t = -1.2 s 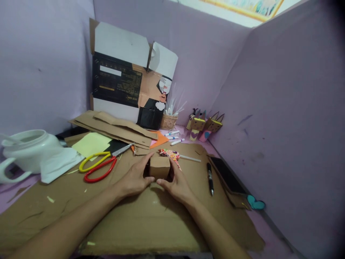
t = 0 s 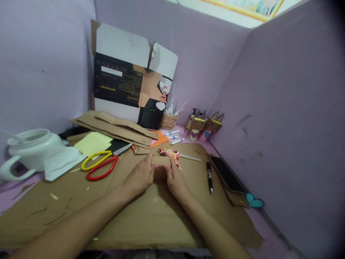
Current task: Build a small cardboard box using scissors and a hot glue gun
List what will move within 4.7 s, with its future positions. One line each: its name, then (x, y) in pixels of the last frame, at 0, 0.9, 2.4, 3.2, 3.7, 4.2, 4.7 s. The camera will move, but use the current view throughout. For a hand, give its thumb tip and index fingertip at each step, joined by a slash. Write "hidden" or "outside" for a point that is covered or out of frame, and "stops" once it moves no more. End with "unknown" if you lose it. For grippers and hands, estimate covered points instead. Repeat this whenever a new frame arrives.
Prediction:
small brown cardboard box: (160, 168) (158, 169) (157, 170) (161, 163) (160, 171) (164, 175) (166, 163)
left hand: (155, 165)/(155, 154) (158, 165)/(158, 164) (151, 174)/(155, 154) (162, 173)/(156, 151) (156, 174)/(162, 159) (160, 166)/(159, 163) (147, 155)/(148, 155)
right hand: (165, 164)/(164, 153) (164, 167)/(163, 163) (162, 176)/(161, 156) (157, 176)/(166, 159) (163, 169)/(168, 153) (167, 163)/(166, 160) (170, 168)/(169, 151)

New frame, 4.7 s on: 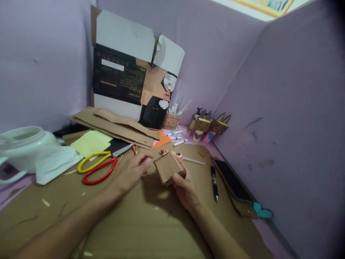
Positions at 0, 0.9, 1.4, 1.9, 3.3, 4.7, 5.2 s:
small brown cardboard box: (169, 168) (167, 172) (181, 165) (183, 164) (186, 164) (186, 170) (179, 174)
scissors with red and yellow handles: (108, 160) (131, 157) (144, 156) hidden (138, 171) (141, 175) (145, 174)
right hand: (174, 176)/(172, 155) (172, 178)/(173, 161) (190, 169)/(186, 156) (191, 170)/(189, 151) (192, 167)/(193, 151) (189, 176)/(189, 156) (180, 182)/(186, 158)

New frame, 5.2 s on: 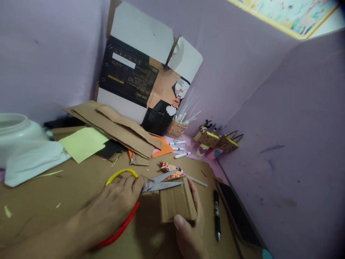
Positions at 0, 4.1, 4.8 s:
small brown cardboard box: (177, 201) (158, 191) (189, 182)
right hand: (178, 216)/(188, 180) (194, 197)/(164, 176) (193, 199)/(195, 170)

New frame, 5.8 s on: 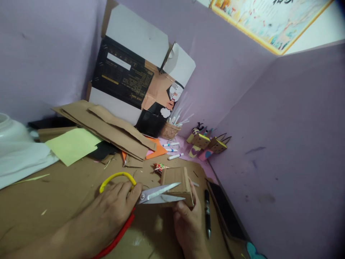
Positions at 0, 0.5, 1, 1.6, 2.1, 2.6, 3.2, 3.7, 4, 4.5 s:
small brown cardboard box: (177, 186) (176, 187) (175, 187) (174, 188) (174, 187) (175, 185) (161, 212) (154, 201) (155, 202) (155, 206)
scissors with red and yellow handles: (133, 200) (133, 200) (132, 198) (135, 200) (137, 200) (122, 178) (105, 168) stops
left hand: (125, 200)/(142, 190) (123, 200)/(142, 189) (126, 194)/(141, 186) (128, 197)/(140, 193) (127, 197)/(140, 196) (116, 174)/(120, 171) (128, 188)/(135, 161) (144, 206)/(148, 193) (149, 201)/(146, 186) (150, 198)/(151, 185)
right hand: (179, 202)/(188, 175) (178, 200)/(184, 175) (175, 204)/(183, 177) (175, 201)/(181, 177) (176, 198)/(181, 176) (182, 194)/(181, 173) (170, 186)/(155, 186) (172, 183)/(157, 182) (168, 197)/(162, 189) (157, 201)/(157, 191)

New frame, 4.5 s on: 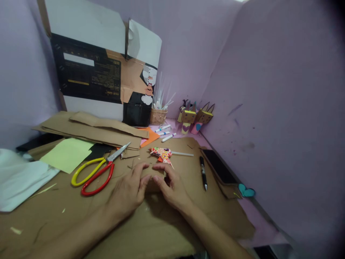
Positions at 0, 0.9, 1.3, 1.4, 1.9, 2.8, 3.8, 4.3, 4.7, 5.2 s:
small brown cardboard box: (153, 181) (145, 168) (148, 174) (148, 173) (150, 175) (148, 172) (146, 170) (146, 169) (150, 173) (149, 173)
left hand: (148, 176)/(148, 167) (141, 166)/(137, 157) (142, 167)/(142, 167) (141, 169)/(141, 170) (136, 167)/(135, 155) (142, 164)/(142, 156) (142, 175)/(141, 156) (142, 179)/(141, 157) (146, 181)/(143, 156) (138, 186)/(146, 159)
right hand: (154, 176)/(152, 169) (164, 168)/(164, 155) (153, 182)/(156, 158) (155, 177)/(158, 158) (165, 169)/(162, 156) (166, 167)/(158, 155) unknown

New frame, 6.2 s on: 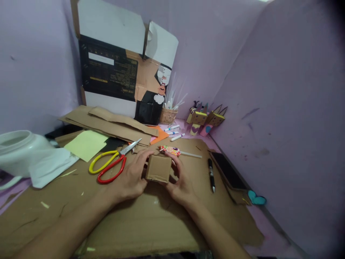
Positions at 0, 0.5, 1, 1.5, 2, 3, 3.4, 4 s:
small brown cardboard box: (159, 169) (161, 167) (160, 167) (160, 167) (160, 165) (153, 166) stops
left hand: (147, 175)/(156, 153) (147, 180)/(157, 154) (156, 174)/(155, 151) (155, 165)/(154, 153) (152, 160)/(149, 150) (153, 161)/(151, 150) (155, 171)/(153, 146) (152, 183)/(151, 193)
right hand: (158, 180)/(167, 155) (162, 178)/(172, 152) (167, 165)/(166, 151) (165, 165)/(164, 153) (160, 173)/(168, 154) (174, 165)/(174, 161) (179, 164)/(184, 177) (162, 186)/(159, 187)

